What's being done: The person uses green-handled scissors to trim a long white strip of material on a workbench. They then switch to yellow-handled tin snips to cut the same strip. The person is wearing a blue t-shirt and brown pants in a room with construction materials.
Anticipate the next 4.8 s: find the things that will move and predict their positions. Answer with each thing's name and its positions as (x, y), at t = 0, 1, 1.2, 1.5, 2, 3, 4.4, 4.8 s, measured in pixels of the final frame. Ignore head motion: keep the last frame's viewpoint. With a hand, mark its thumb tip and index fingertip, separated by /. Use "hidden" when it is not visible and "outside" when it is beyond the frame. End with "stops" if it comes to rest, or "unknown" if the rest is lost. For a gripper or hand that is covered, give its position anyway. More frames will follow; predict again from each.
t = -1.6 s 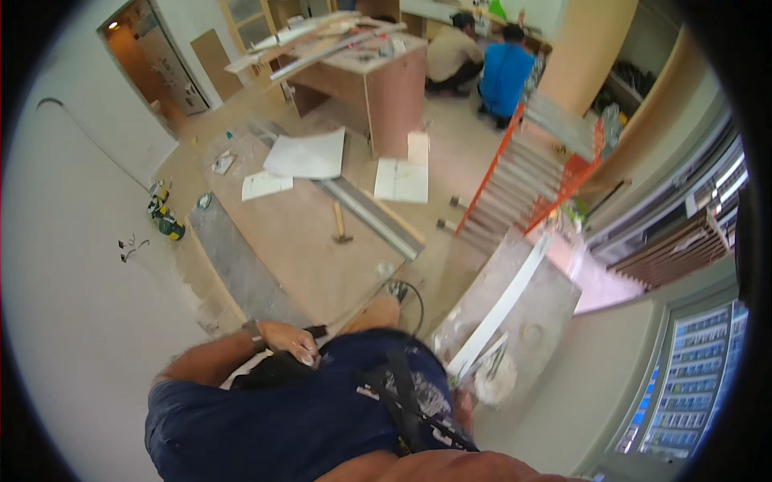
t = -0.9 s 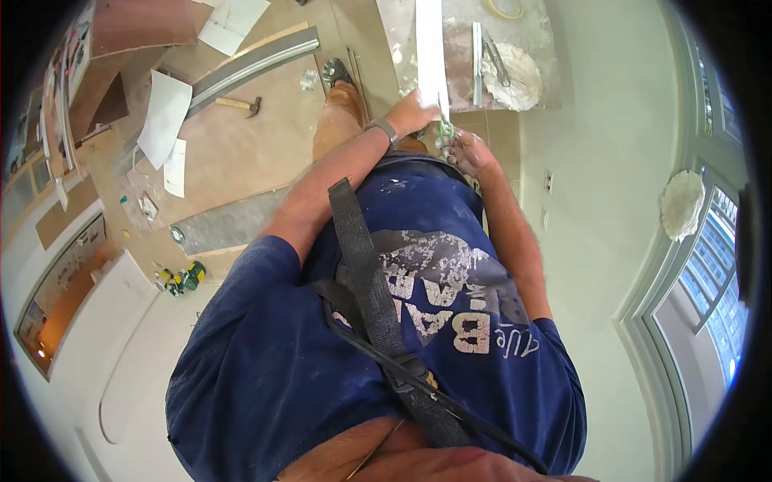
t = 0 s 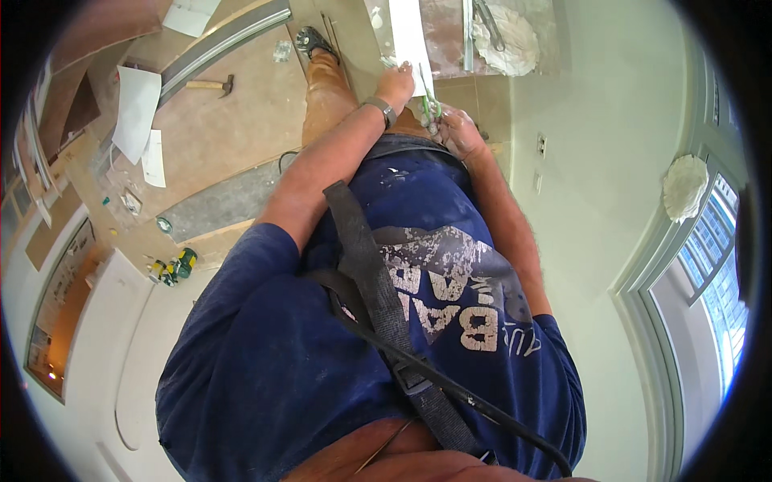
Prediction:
left hand: (411, 64)/(413, 78) (410, 65)/(417, 74) (412, 63)/(418, 73) (409, 67)/(410, 73) (409, 67)/(410, 75) (407, 71)/(409, 80) (410, 93)/(415, 73) (411, 93)/(417, 76)

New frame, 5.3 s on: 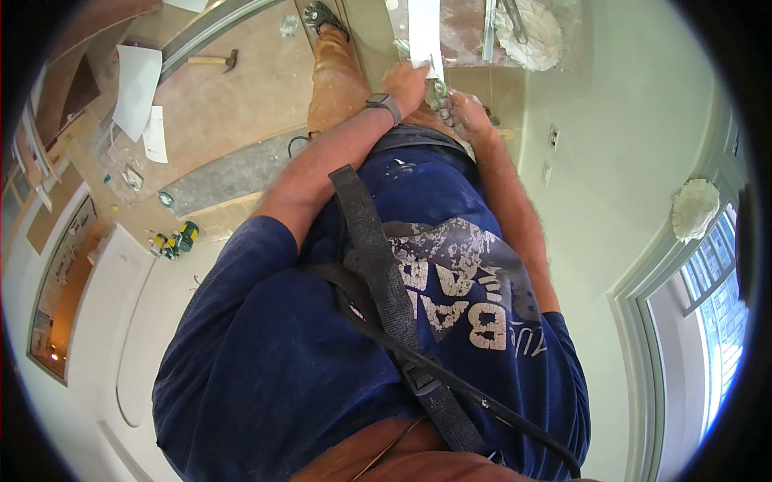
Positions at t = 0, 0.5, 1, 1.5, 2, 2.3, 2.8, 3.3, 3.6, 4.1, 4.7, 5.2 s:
left hand: (422, 78)/(427, 71) (421, 84)/(427, 70) (422, 82)/(427, 75) (424, 81)/(433, 67) (417, 53)/(416, 59) (421, 52)/(418, 61) (421, 50)/(416, 60) (418, 51)/(414, 63) (415, 51)/(414, 62) (418, 49)/(416, 59) stops

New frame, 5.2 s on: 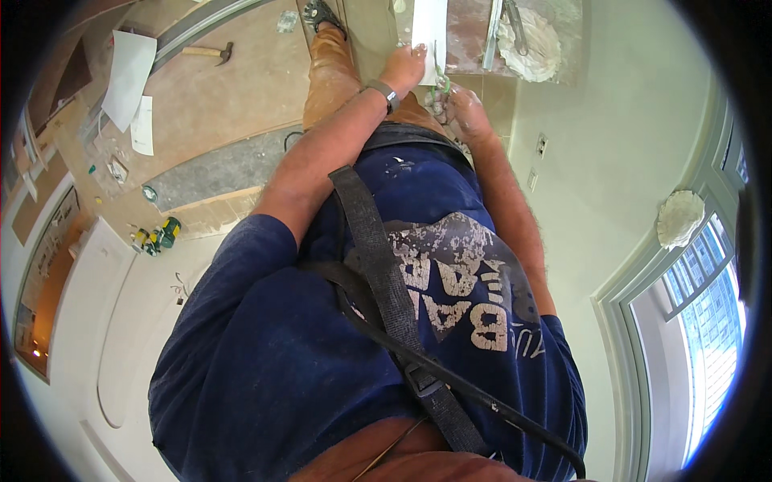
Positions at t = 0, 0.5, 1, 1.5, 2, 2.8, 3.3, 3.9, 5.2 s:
long white strip: (429, 20) (429, 24) (433, 20) (433, 20) (431, 22) (437, 21) (435, 19) (443, 19) (447, 18)
green-handled scissors: (439, 77) (437, 80) (439, 80) (442, 77) (437, 80) (446, 98) (447, 99) (451, 98) (453, 95)
left hand: (423, 47)/(420, 58) (422, 51)/(417, 60) (425, 49)/(420, 59) (425, 49)/(423, 59) (426, 52)/(418, 57) (434, 39)/(427, 46) (434, 39)/(428, 46) (439, 38)/(431, 46) (442, 40)/(435, 46)
right hand: (448, 87)/(431, 91) (444, 90)/(427, 91) (443, 88)/(427, 89) (447, 86)/(431, 87) (443, 89)/(431, 92) (447, 108)/(436, 111) (445, 110)/(436, 113) (451, 107)/(436, 107) (451, 104)/(437, 106)

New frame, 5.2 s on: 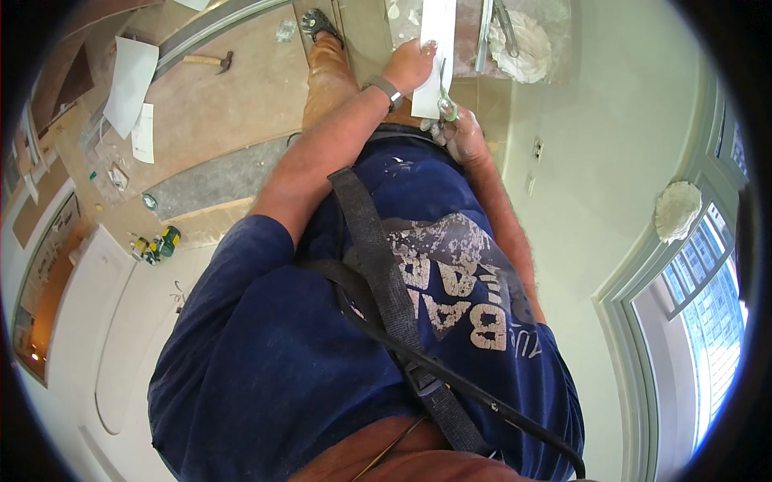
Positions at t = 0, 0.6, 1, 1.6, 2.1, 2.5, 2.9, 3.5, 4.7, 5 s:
long white strip: (438, 23) (438, 19) (437, 20) (438, 21) (435, 22) (434, 23) (434, 20) outside outside outside
green-handled scissors: (445, 96) (443, 95) (442, 95) (448, 91) (445, 92) (443, 93) (440, 92) (440, 93) (458, 78) (456, 68)
left hand: (433, 44)/(428, 51) (436, 42)/(429, 46) (432, 40)/(427, 46) (435, 41)/(433, 45) (432, 42)/(429, 47) (431, 40)/(427, 48) (430, 40)/(423, 47) (551, 18)/(567, 1) (443, 84)/(465, 67) (445, 84)/(454, 62)
right hand: (444, 106)/(430, 108) (444, 105)/(432, 105) (443, 104)/(430, 105) (446, 101)/(433, 102) (444, 101)/(433, 104) (443, 101)/(431, 104) (441, 101)/(429, 102) (445, 91)/(435, 90) (454, 70)/(443, 72) (453, 65)/(445, 70)

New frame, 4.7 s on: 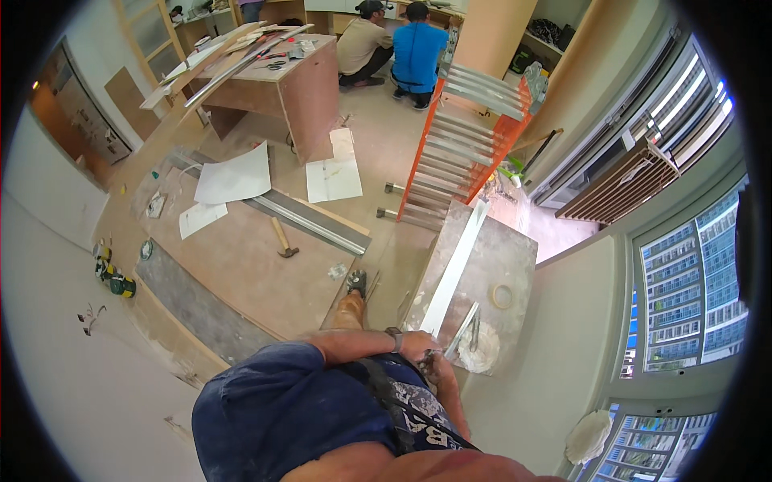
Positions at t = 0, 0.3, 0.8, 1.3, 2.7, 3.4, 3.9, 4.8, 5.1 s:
green-handled scissors: (429, 359) (432, 352) (434, 352) (443, 348) (454, 335) (467, 335) (463, 326) hidden hidden
left hand: (420, 356)/(439, 351) (422, 357)/(434, 346) (427, 346)/(431, 333) (414, 335)/(423, 325) (274, 337)/(273, 338) (279, 313)/(280, 314) (255, 310)/(255, 310) unknown
right hand: (430, 352)/(422, 352) (431, 350)/(424, 351) (437, 352)/(429, 352) (442, 353)/(428, 356) (442, 344)/(449, 345) (467, 344)/(468, 346) (455, 331)/(457, 335) (362, 273)/(366, 272) (308, 232)/(309, 236)

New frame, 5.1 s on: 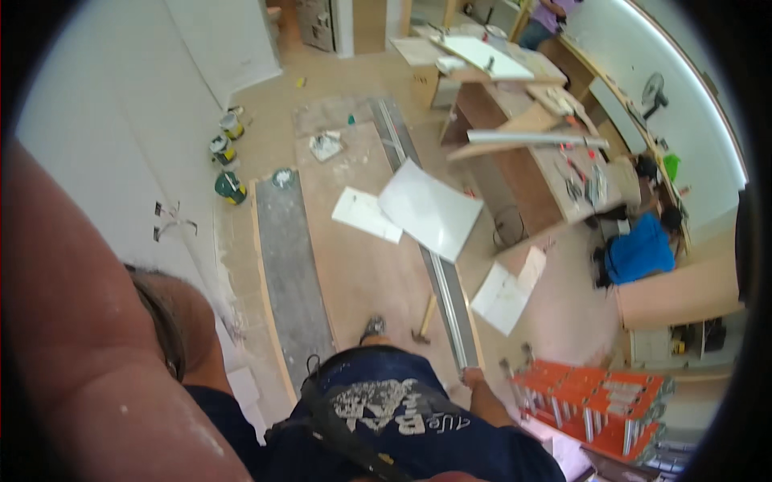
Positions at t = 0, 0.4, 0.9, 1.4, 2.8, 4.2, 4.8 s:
yellow-handled tin snips: hidden hidden hidden (438, 30) (438, 30) (377, 17) (287, 28)
right hand: (458, 371)/(455, 373) (424, 272)/(428, 272) (419, 261)/(415, 264) (378, 170)/(381, 170) (362, 88)/(364, 92) (327, 31)/(322, 38) (292, 44)/(292, 53)

